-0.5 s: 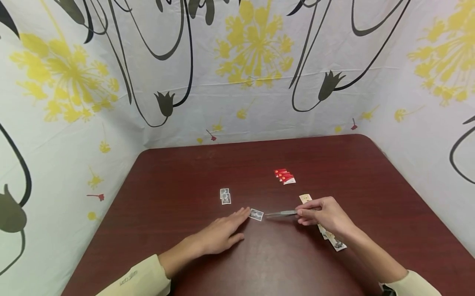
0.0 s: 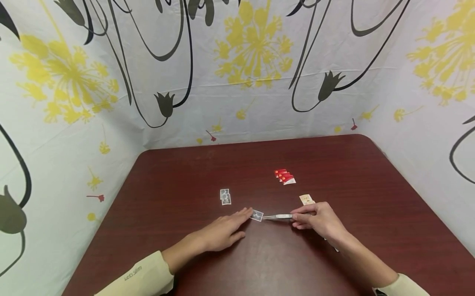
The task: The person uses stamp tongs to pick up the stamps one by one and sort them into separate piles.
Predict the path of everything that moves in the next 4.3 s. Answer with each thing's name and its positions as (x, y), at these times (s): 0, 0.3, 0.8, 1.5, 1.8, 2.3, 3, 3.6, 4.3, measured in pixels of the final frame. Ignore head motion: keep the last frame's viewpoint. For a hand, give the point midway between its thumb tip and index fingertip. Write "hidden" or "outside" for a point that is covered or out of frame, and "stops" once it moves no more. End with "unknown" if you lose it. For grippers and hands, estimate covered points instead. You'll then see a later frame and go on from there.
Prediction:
metal stamp tongs: (282, 216) (281, 217) (280, 217) (279, 213) (277, 211) (274, 208) (282, 214) (284, 220) (281, 225)
left hand: (254, 222) (254, 222) (255, 224) (254, 226) (253, 228) (257, 234) (257, 235) unknown
right hand: (296, 216) (294, 217) (292, 216) (292, 212) (290, 210) (287, 206) (296, 213) (299, 220) (295, 226)

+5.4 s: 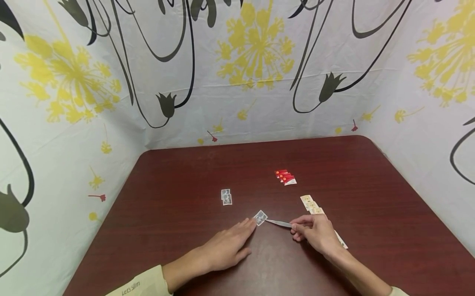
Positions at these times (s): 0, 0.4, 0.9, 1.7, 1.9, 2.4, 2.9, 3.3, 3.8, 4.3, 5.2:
metal stamp tongs: (283, 224) (281, 221) (277, 216) (254, 202) (250, 204) (249, 202) (249, 204) (250, 208) (250, 209) (249, 209) hidden
gray postage stamp: (260, 218) (259, 216) (256, 212) (234, 203) (231, 207) (230, 205) (230, 203) (230, 206) stops
right hand: (295, 226) (294, 223) (290, 217) (266, 203) (262, 204) (261, 202) (261, 205) (262, 209) stops

